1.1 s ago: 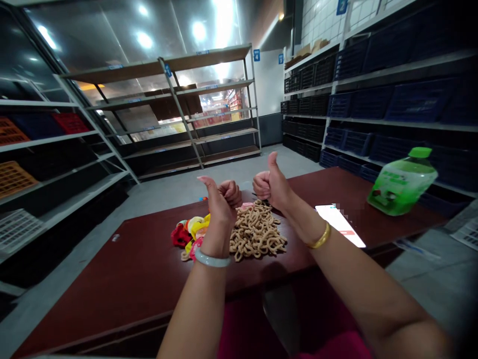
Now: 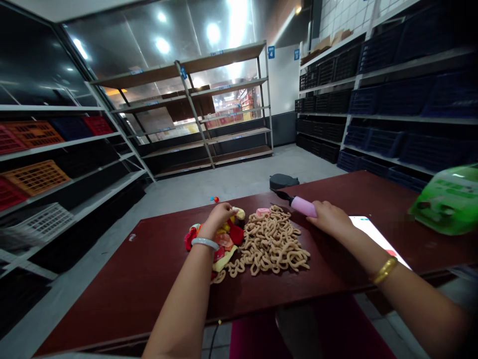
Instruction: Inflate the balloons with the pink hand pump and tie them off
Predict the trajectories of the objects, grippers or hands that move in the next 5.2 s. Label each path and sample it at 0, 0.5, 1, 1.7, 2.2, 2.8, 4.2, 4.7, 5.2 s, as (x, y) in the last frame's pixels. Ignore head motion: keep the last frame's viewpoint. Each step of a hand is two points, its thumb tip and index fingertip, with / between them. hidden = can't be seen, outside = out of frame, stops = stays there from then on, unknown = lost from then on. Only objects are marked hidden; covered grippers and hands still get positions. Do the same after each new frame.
pink hand pump: (300, 204) (269, 192) (251, 196) (255, 197) (256, 195) (250, 219) (246, 213) (239, 215) (240, 216)
pale yellow balloon: (238, 213) (227, 203) (221, 199) (245, 204) (244, 204) (201, 207) (206, 208) (182, 219) (167, 211)
left hand: (238, 212)/(233, 213) (224, 204)/(224, 205) (218, 197)/(216, 198) (233, 209)/(228, 207) (244, 205)/(245, 209) (201, 201)/(201, 199) (213, 198)/(215, 195) (189, 199)/(195, 210) (190, 199)/(197, 209)
right hand: (309, 217)/(313, 208) (277, 206)/(280, 193) (253, 202)/(248, 200) (261, 200)/(254, 205) (262, 199)/(255, 202) (255, 229)/(250, 220) (258, 228)/(252, 215) (253, 227)/(246, 207) (258, 227)/(250, 209)

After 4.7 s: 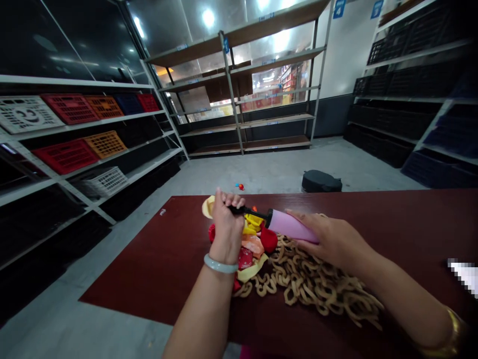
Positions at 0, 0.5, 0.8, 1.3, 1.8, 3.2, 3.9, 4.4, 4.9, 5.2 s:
pink hand pump: (285, 224) (290, 227) (288, 227) (299, 227) (289, 228) (302, 216) (293, 225) (304, 223) (299, 223) (305, 223)
pale yellow balloon: (209, 206) (194, 195) (217, 195) (178, 197) (215, 199) (181, 199) (211, 196) (205, 199) (199, 196) (174, 205)
left hand: (220, 187)/(225, 202) (221, 188)/(228, 200) (249, 192)/(251, 209) (199, 186)/(207, 202) (243, 191)/(249, 208) (209, 184)/(213, 198) (242, 188)/(247, 203) (239, 189)/(243, 206) (234, 186)/(240, 204) (208, 184)/(216, 198)
right hand: (297, 240)/(288, 210) (305, 243)/(293, 214) (299, 244)/(288, 212) (319, 245)/(301, 213) (303, 245)/(288, 212) (308, 230)/(311, 209) (302, 236)/(304, 222) (318, 232)/(316, 220) (309, 233)/(308, 222) (316, 234)/(313, 221)

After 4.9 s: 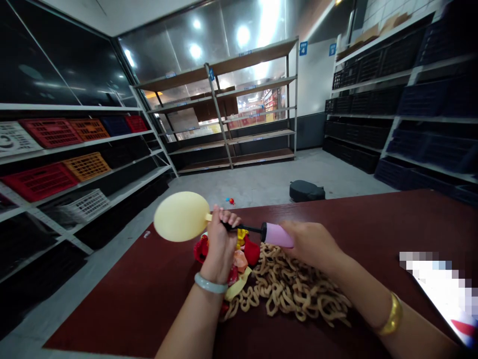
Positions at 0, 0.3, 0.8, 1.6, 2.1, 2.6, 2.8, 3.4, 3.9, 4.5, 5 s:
pale yellow balloon: (181, 216) (156, 227) (200, 217) (199, 211) (155, 227) (200, 219) (169, 211) (202, 218) (152, 227) (193, 222) (176, 232)
left hand: (215, 204)/(221, 220) (191, 205)/(199, 217) (237, 209)/(241, 225) (238, 210)/(242, 225) (192, 202)/(197, 216) (234, 208)/(240, 223) (206, 204)/(212, 217) (237, 210)/(242, 225) (195, 205)/(198, 218) (230, 207)/(235, 222) (217, 208)/(222, 220)
right hand: (286, 243)/(285, 232) (292, 243)/(289, 231) (281, 248)/(282, 235) (280, 247)/(280, 233) (289, 242)/(288, 231) (282, 248)/(278, 231) (286, 246)/(283, 233) (286, 248)/(281, 229) (290, 245)/(290, 234) (280, 243)/(278, 226) (289, 240)/(289, 224)

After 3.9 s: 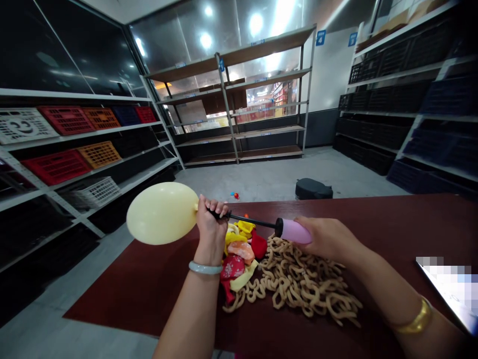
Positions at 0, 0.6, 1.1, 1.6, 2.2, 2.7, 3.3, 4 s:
pale yellow balloon: (163, 212) (203, 210) (187, 218) (180, 186) (187, 210) (149, 199) (181, 187) (200, 193)
left hand: (205, 194)/(208, 207) (240, 198)/(244, 213) (226, 198)/(232, 211) (233, 196)/(235, 203) (245, 201)/(251, 210) (207, 190)/(209, 196) (243, 195)/(244, 204) (251, 202)/(257, 212)
right hand: (299, 240)/(299, 229) (289, 238)/(287, 220) (298, 235)/(298, 219) (293, 233)/(297, 219) (287, 243)/(288, 227) (296, 235)/(302, 225) (289, 239)/(293, 228) (291, 243)/(293, 229)

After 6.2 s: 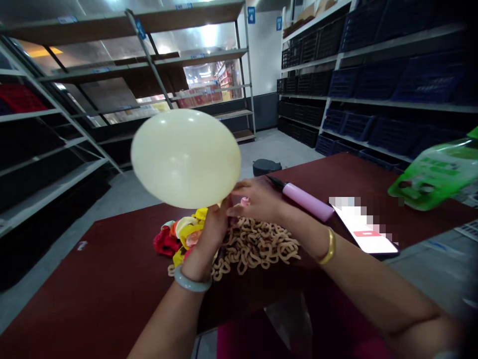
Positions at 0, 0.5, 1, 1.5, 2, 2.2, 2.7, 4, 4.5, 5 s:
pale yellow balloon: (186, 160) (217, 137) (198, 150) (198, 170) (205, 170) (211, 177) (198, 181) (217, 169) (194, 173) (172, 176)
tan elastic hair tie: hidden hidden hidden (245, 204) (241, 185) hidden hidden (196, 204) (209, 199) (220, 195)
left hand: (232, 200)/(228, 214) (230, 199)/(230, 212) (214, 193)/(215, 198) (205, 192)/(206, 195) (214, 194)/(215, 194) (217, 197)/(217, 196) (215, 193)/(218, 200) (217, 199)/(213, 200) unknown
right hand: (233, 210)/(229, 194) (221, 189)/(218, 191) (226, 195)/(228, 198) (243, 198)/(246, 201) (233, 165)/(242, 172) (217, 200)/(221, 206) (221, 208)/(221, 213) (212, 194)/(221, 209) unknown

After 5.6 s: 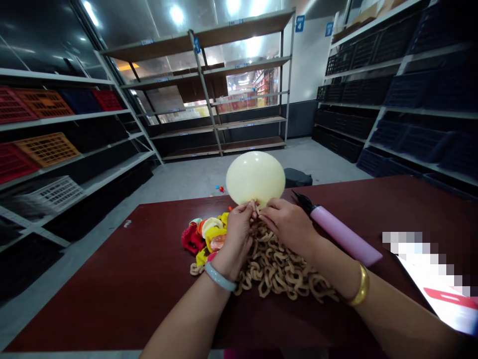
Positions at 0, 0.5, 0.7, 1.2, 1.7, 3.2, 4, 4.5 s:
pale yellow balloon: (255, 178) (262, 179) (253, 185) (252, 168) (257, 171) (246, 171) (262, 173) hidden
tan elastic hair tie: (255, 210) (261, 220) (261, 219) (265, 214) (267, 220) (264, 209) hidden hidden
left hand: (257, 202)/(258, 209) (265, 209)/(266, 209) (265, 210)/(266, 210) (268, 210)/(271, 210) (267, 209)/(267, 210) (260, 214)/(264, 211) (219, 193)/(216, 187) (224, 194)/(223, 189)
right hand: (261, 216)/(261, 218) (266, 212)/(266, 210) (266, 211)/(266, 210) (270, 209)/(272, 209) (269, 211)/(267, 213) (261, 202)/(262, 214) (248, 193)/(250, 192) (246, 204)/(244, 203)

